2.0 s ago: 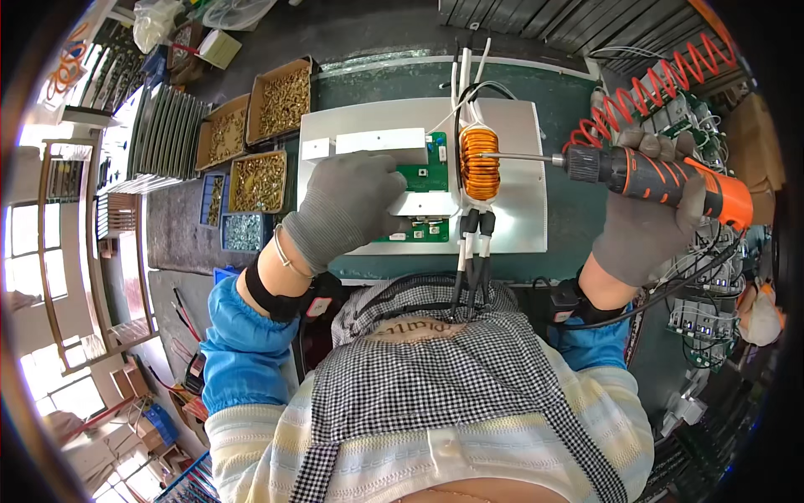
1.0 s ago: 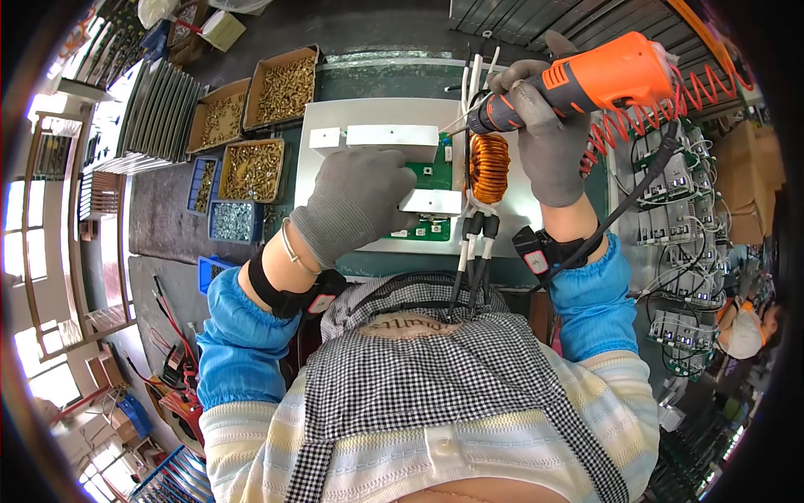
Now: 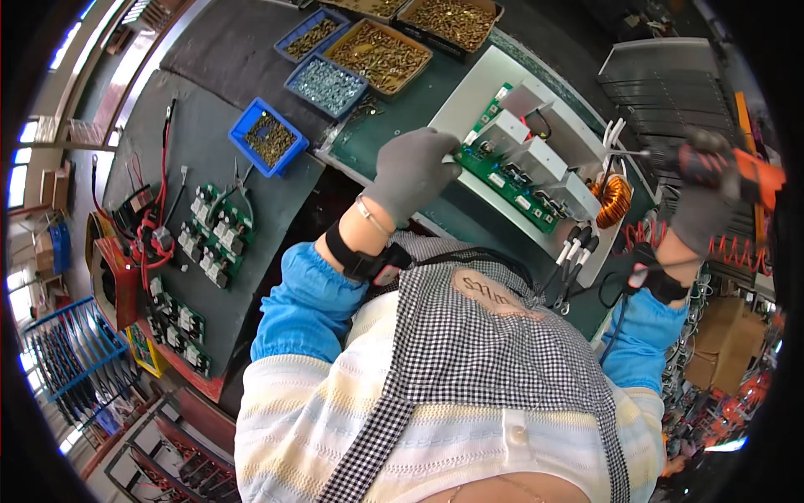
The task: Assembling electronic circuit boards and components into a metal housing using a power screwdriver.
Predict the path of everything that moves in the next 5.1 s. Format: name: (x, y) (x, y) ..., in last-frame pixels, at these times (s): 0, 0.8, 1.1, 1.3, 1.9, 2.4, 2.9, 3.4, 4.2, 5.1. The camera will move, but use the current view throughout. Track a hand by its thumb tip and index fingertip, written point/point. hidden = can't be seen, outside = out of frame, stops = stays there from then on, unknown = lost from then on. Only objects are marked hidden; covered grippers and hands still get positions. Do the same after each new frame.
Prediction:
orange and black power screwdriver: (716, 167) (692, 222) (679, 269) (685, 302) (673, 297) (672, 266) (657, 234) (661, 244) (686, 272) (659, 248)
left hand: (450, 168)/(454, 149) (412, 154)/(429, 153) (478, 171)/(491, 186) (497, 199)/(512, 196) (513, 220)/(516, 218) (511, 203)/(515, 200) (444, 151)/(449, 146) (454, 169)/(443, 150) (510, 214)/(520, 193) (461, 221)/(460, 213)
right hand: (728, 159)/(710, 133) (752, 271)/(742, 166) (719, 315)/(729, 191) (706, 337)/(737, 236) (685, 309)/(706, 241) (679, 260)/(694, 212) (629, 220)/(639, 202) (636, 234)/(671, 186) (709, 289)/(717, 219) (639, 236)/(676, 192)

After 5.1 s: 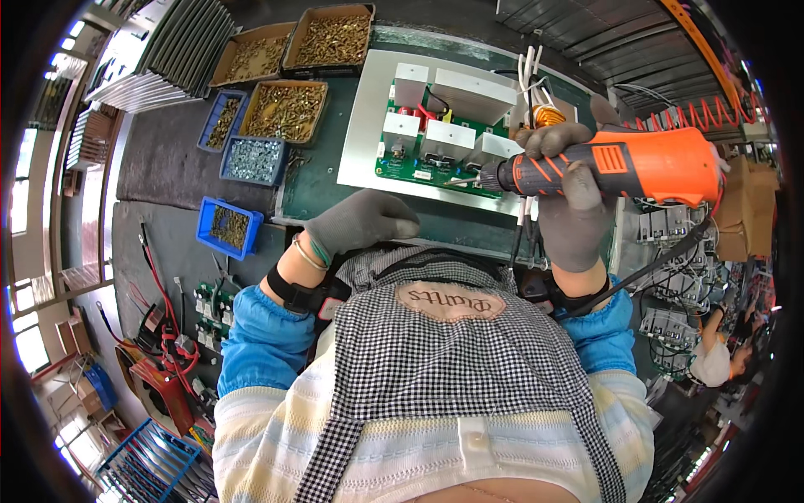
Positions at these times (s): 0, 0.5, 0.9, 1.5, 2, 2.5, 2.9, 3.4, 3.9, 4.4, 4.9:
orange and black power screwdriver: (599, 167) (546, 160) (532, 127) (637, 212) (648, 238) (645, 246) (636, 223) (633, 220) (599, 187) (652, 193) (689, 229)
left hand: (410, 228)/(411, 219) (403, 194)/(401, 204) (398, 207)/(402, 210) (450, 220)/(468, 196) (462, 212)/(476, 205) (462, 211)/(477, 208) (459, 206)/(471, 196) (439, 198)/(450, 183) (294, 194)/(301, 189) (245, 221)/(240, 218) (214, 201)/(221, 195)
right hand: (567, 168)/(594, 97) (470, 188)/(482, 100) (483, 155)/(500, 49) (651, 219)/(636, 127) (659, 246)/(663, 168) (657, 258)/(628, 215) (636, 211)/(638, 171) (592, 203)/(618, 177) (561, 225)/(572, 132) (651, 240)/(649, 128) (725, 275)/(731, 169)

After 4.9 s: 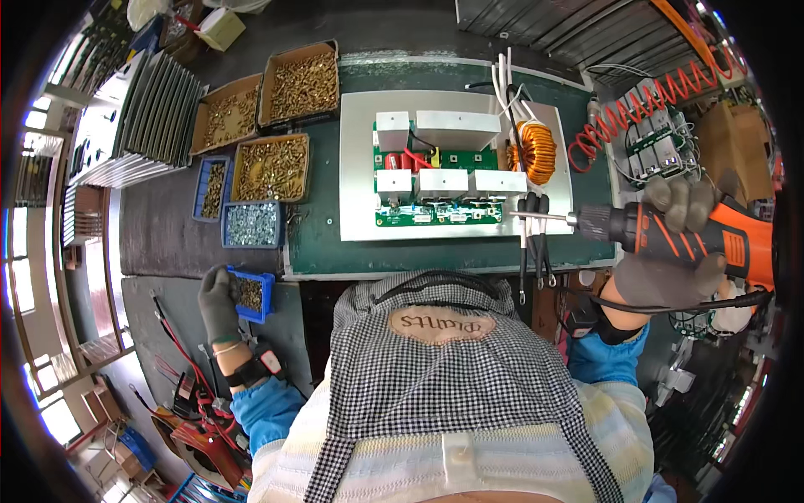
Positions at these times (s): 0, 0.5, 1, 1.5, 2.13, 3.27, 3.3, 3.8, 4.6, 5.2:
orange and black power screwdriver: (685, 235) (687, 247) (633, 153) (612, 121) (579, 140) (571, 148) (571, 147) (561, 121) (644, 159) (654, 172)
left hand: (222, 268)/(228, 261) (363, 171)/(384, 171) (401, 156)/(427, 157) (407, 160)/(424, 148) (337, 119)/(355, 136) (356, 145)/(375, 153) (356, 145)/(375, 154) (370, 133)/(377, 149) (442, 168)/(438, 155) (447, 164)/(444, 146)
right hand: (722, 276)/(721, 165) (748, 263)/(726, 237) (696, 182)/(678, 156) (641, 100)/(626, 65) (532, 140)/(555, 104) (513, 142)/(561, 86) (512, 142)/(556, 86) (494, 136)/(510, 85) (711, 195)/(695, 125) (693, 185)/(676, 122)

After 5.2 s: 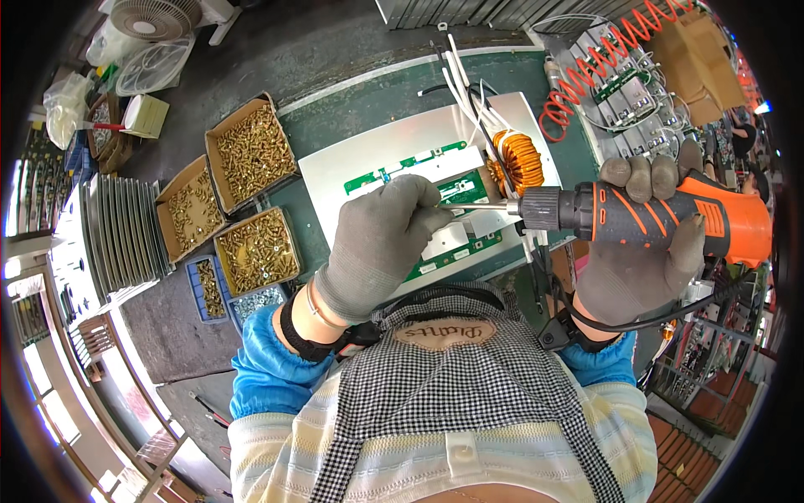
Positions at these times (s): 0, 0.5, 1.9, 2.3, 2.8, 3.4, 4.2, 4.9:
orange and black power screwdriver: (660, 216) (619, 191) (691, 214) (675, 187) (604, 81) (550, 77) (576, 103) (520, 109)
left hand: (438, 218)/(428, 200) (313, 164)/(318, 134) (400, 144)/(420, 168) (415, 156)/(429, 164) (363, 103)/(384, 121) (339, 105)/(365, 120) (319, 151)/(331, 145) (318, 167)/(330, 159)
right hand: (700, 237)/(680, 147) (576, 189)/(586, 163) (747, 277)/(738, 123) (734, 202)/(708, 122) (654, 69)/(624, 44) (620, 110)/(587, 4) (584, 108)/(567, 51) (478, 143)/(504, 40)

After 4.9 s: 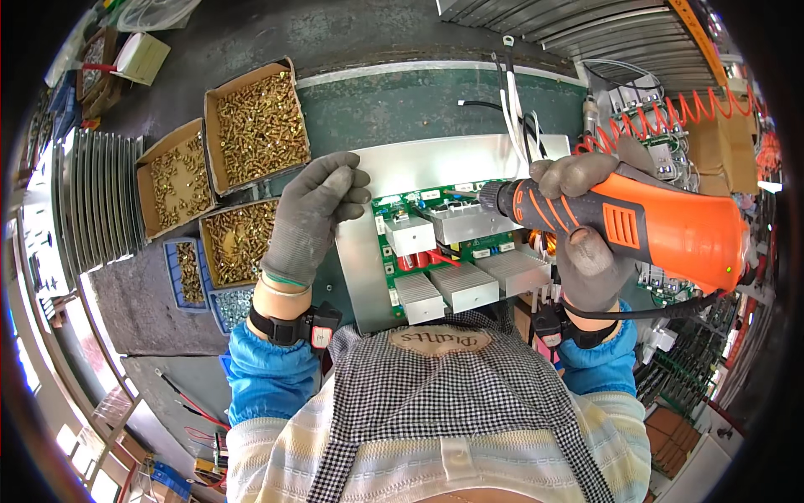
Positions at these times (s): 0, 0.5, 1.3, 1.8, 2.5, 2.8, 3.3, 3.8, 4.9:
orange and black power screwdriver: (616, 220) (590, 175) (653, 274) (592, 208) (500, 211) (523, 222) (675, 423) (585, 311) (611, 231)
metal plate with green circuit board and coil: (459, 239) (459, 239) (459, 239) (459, 239) (459, 239) (459, 239) (459, 239) (459, 239) (554, 255)
left hand: (343, 170)/(356, 161) (356, 174)/(360, 164) (388, 227)/(389, 199) (362, 210)/(331, 155) (353, 207)/(332, 166) (352, 205)/(330, 164) (318, 195)/(309, 159) (359, 225)/(338, 182) (512, 300)/(558, 254)
right hand: (567, 240)/(620, 129) (508, 200)/(542, 118) (687, 359)/(708, 150) (580, 206)/(608, 84) (414, 222)/(421, 109) (412, 256)/(411, 127) (647, 388)/(691, 354) (569, 302)/(565, 298) (568, 274)/(574, 263)

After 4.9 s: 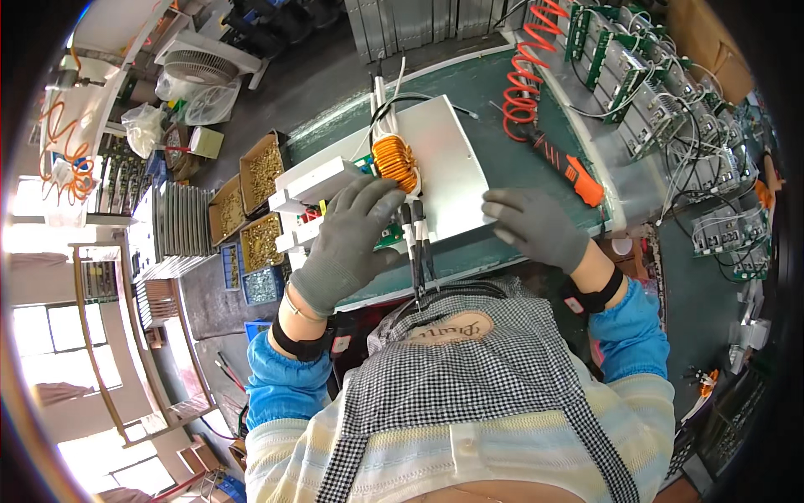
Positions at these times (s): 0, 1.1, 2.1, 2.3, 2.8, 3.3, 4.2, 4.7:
bunch of black-sleeved white cables: (417, 239) (425, 190) (431, 190) (434, 189) (427, 190) (426, 194) stops
left hand: (387, 249)/(400, 190) (387, 199)/(373, 163) (406, 206)/(384, 208) (403, 206)/(387, 209) (367, 242)/(386, 231) (371, 203)/(387, 190) (377, 186)/(381, 176) (359, 192)/(355, 187)
right hand: (501, 230)/(488, 210) (425, 156)/(424, 165) (435, 256)/(429, 231) (418, 251)/(416, 236) (396, 231)/(408, 225) (397, 223)/(410, 215) (410, 215)/(426, 210) (409, 214)/(424, 213)

